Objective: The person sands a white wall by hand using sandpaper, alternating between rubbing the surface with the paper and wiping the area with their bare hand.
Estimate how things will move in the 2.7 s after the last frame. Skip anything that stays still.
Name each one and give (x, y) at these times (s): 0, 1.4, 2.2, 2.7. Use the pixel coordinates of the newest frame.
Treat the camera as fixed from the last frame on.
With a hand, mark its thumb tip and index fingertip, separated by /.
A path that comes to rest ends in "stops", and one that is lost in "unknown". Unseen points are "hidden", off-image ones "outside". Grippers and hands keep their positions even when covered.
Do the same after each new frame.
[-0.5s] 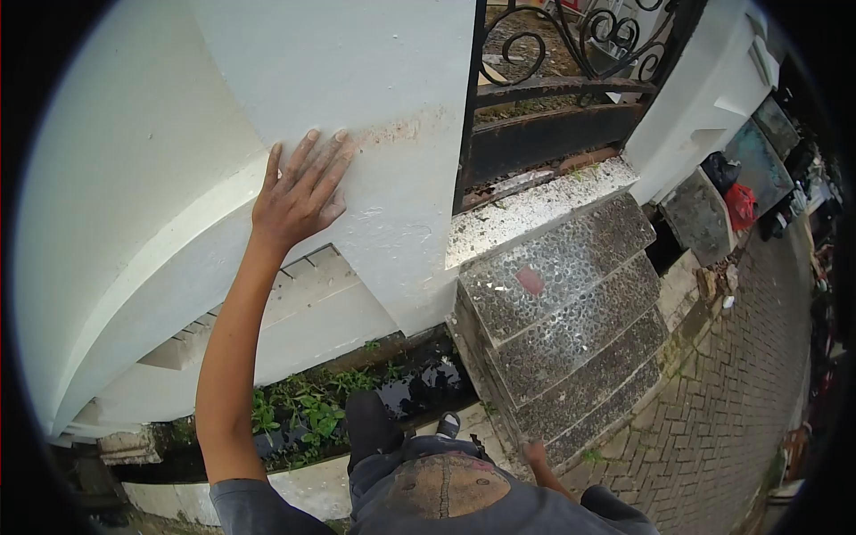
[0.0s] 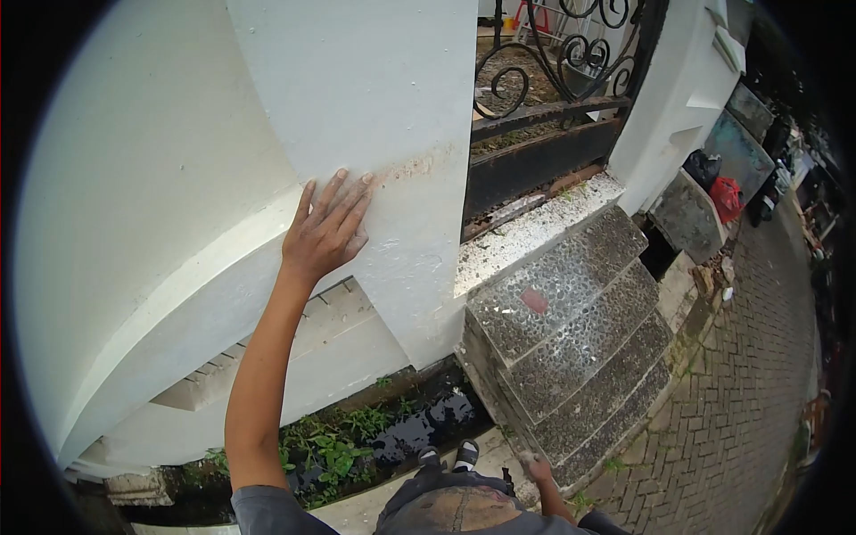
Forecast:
folded piece of sandpaper: (536, 461) (599, 483) (459, 183) (423, 193)
left hand: (353, 222)/(366, 196) (328, 223)/(343, 188) (347, 187)/(368, 154) (352, 194)/(368, 159)
right hand: (525, 456)/(526, 462) (594, 489)/(596, 481) (451, 179)/(458, 181) (418, 185)/(425, 167)

